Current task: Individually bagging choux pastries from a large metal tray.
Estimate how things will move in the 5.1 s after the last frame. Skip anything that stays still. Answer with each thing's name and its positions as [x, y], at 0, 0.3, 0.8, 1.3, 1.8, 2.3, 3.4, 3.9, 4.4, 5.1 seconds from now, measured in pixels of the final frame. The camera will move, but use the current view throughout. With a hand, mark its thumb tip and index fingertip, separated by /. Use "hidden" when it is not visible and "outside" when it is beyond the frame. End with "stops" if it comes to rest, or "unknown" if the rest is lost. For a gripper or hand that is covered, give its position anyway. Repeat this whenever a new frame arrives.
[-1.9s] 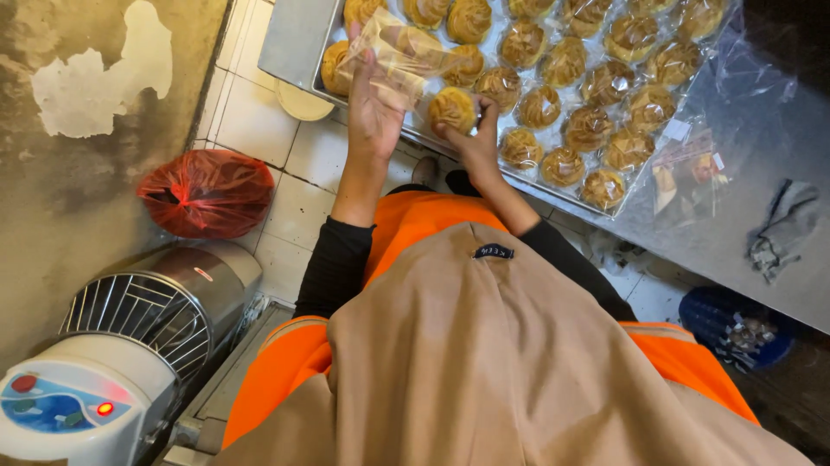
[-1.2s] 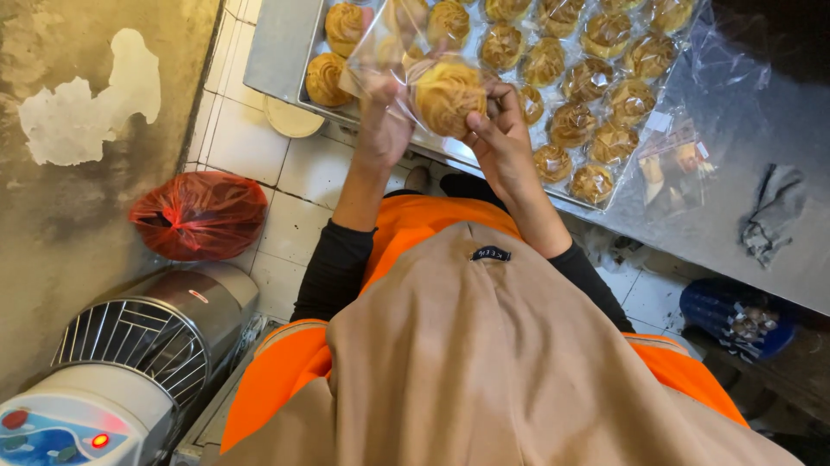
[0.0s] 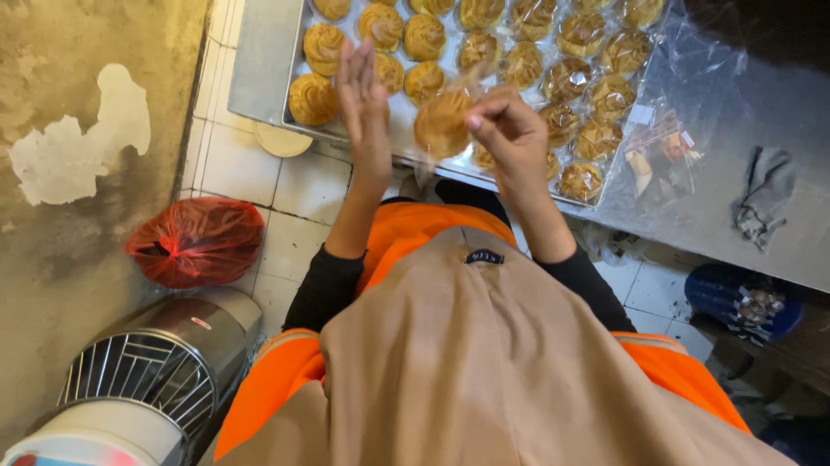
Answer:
golden choux pastry: [445, 123] [464, 174] [509, 159] [510, 139] [509, 135] [460, 126] hidden [436, 100] stops
clear plastic bag: [449, 119] [464, 171] [509, 159] [510, 137] [509, 133] [460, 122] hidden [436, 100] stops
left hand: [387, 95]/[379, 49] [480, 132]/[482, 124] [523, 151]/[510, 142] [401, 71]/[397, 64] [485, 128]/[481, 112] [434, 95]/[426, 101] [490, 70]/[505, 62] [539, 15]/[543, 7] [461, 31]/[474, 23] [472, 41]/[480, 37]
right hand: [469, 125]/[474, 123] [483, 149]/[486, 147] [514, 133]/[527, 133] [547, 126]/[559, 129] [551, 118]/[561, 112] [479, 139]/[485, 118] [475, 115]/[486, 96] [620, 28]/[623, 22] [690, 27]/[697, 16] [616, 128]/[617, 137]

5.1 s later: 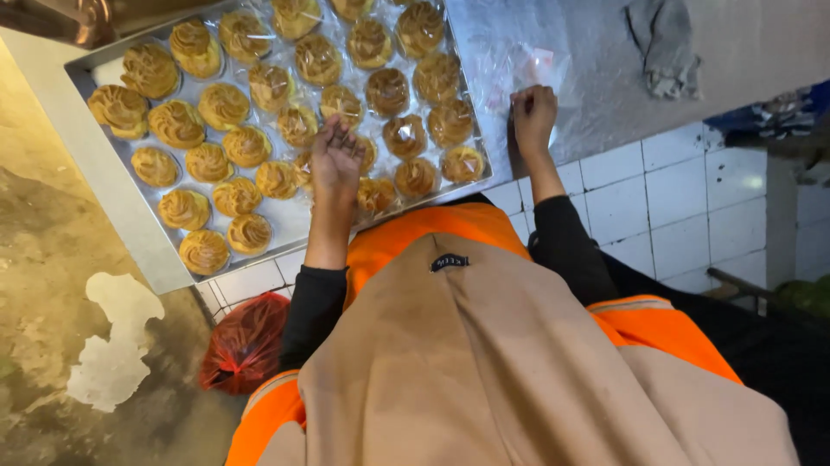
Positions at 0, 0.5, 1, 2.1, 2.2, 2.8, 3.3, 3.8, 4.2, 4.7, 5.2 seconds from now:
golden choux pastry: [276, 180] [276, 180] [276, 180] [276, 180] [282, 160] [266, 146] [246, 207] [248, 212] [251, 206] [214, 192] [259, 219]
clear plastic bag: [529, 75] [497, 90] [343, 145] [208, 242] [204, 247] [210, 236] [199, 230] [201, 227] [180, 225] [212, 194] [252, 220]
left hand: [327, 129]/[333, 117] [440, 142]/[420, 100] [342, 168]/[352, 143] [176, 259]/[166, 236] [171, 264]/[159, 241] [174, 256]/[162, 233] [174, 249]/[141, 215] [171, 246]/[128, 212] [181, 243]/[122, 211] [230, 220]/[207, 194] [213, 250]/[205, 220]
right hand: [514, 94]/[520, 102] [485, 107]/[490, 111] [373, 185]/[352, 168] [268, 185]/[253, 170] [271, 163]/[276, 138] [275, 164]/[261, 137] [256, 216]/[240, 189] [261, 216]/[244, 192] [270, 219]/[252, 188] [283, 202]/[270, 189] [271, 208]/[272, 205]

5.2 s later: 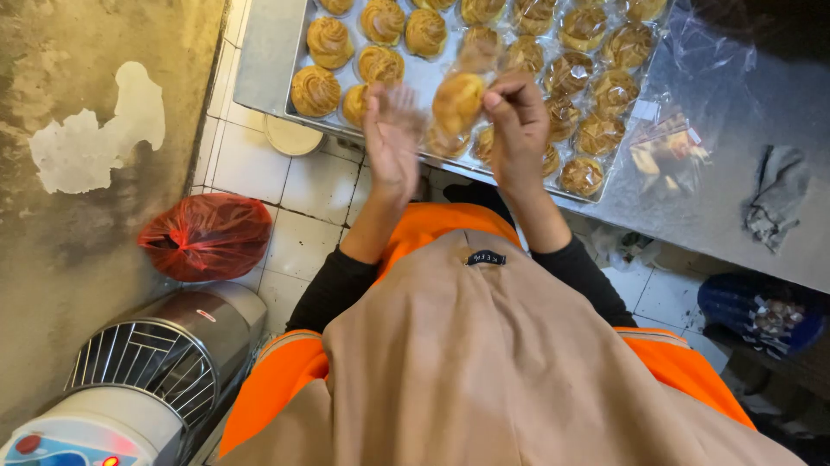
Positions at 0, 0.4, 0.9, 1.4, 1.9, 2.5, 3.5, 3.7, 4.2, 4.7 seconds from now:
golden choux pastry: [458, 104] [490, 150] [517, 169] [505, 132] [512, 137] [444, 135] [409, 124] [419, 128] [427, 117] [427, 117]
clear plastic bag: [460, 98] [493, 153] [517, 167] [505, 129] [512, 136] [444, 130] [409, 124] [419, 128] [427, 117] [427, 117]
left hand: [380, 103]/[382, 75] [489, 127]/[495, 109] [531, 163]/[528, 153] [375, 66]/[373, 63] [493, 131]/[490, 108] [413, 96]/[406, 114] [404, 149]/[400, 126] [415, 135]/[421, 113] [553, 100]/[546, 72] [467, 73]/[470, 62]
right hand: [488, 100]/[492, 98] [505, 134]/[511, 142] [529, 151]/[535, 146] [565, 136]/[568, 133] [555, 127]/[558, 122] [461, 135]/[470, 119] [430, 142]/[431, 132] [438, 156]/[438, 131] [562, 122]/[563, 116] unknown

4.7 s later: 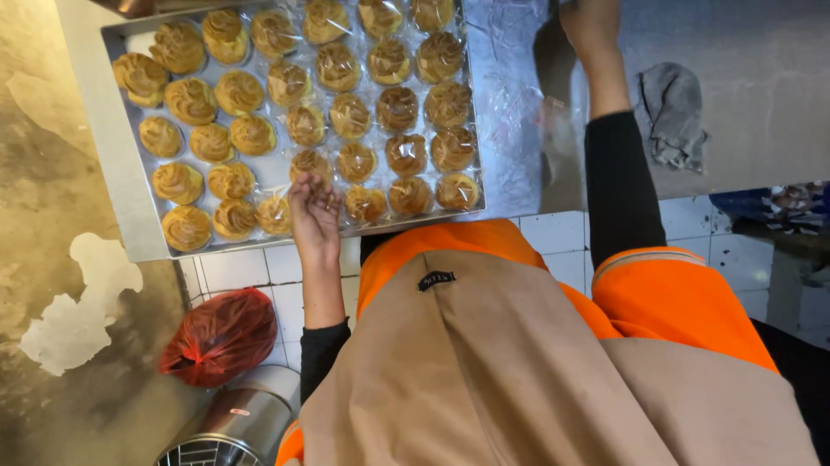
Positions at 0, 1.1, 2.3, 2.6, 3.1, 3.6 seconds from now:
golden choux pastry: [233, 219] [233, 219] [261, 231] [267, 234] [242, 247] [250, 240]
clear plastic bag: hidden [550, 112] [253, 274] [178, 318] [203, 262] [192, 251]
left hand: [304, 187]/[304, 175] [549, 111]/[524, 89] [233, 281]/[224, 258] [157, 347]/[151, 332] [166, 283]/[166, 258] [169, 262]/[177, 248]

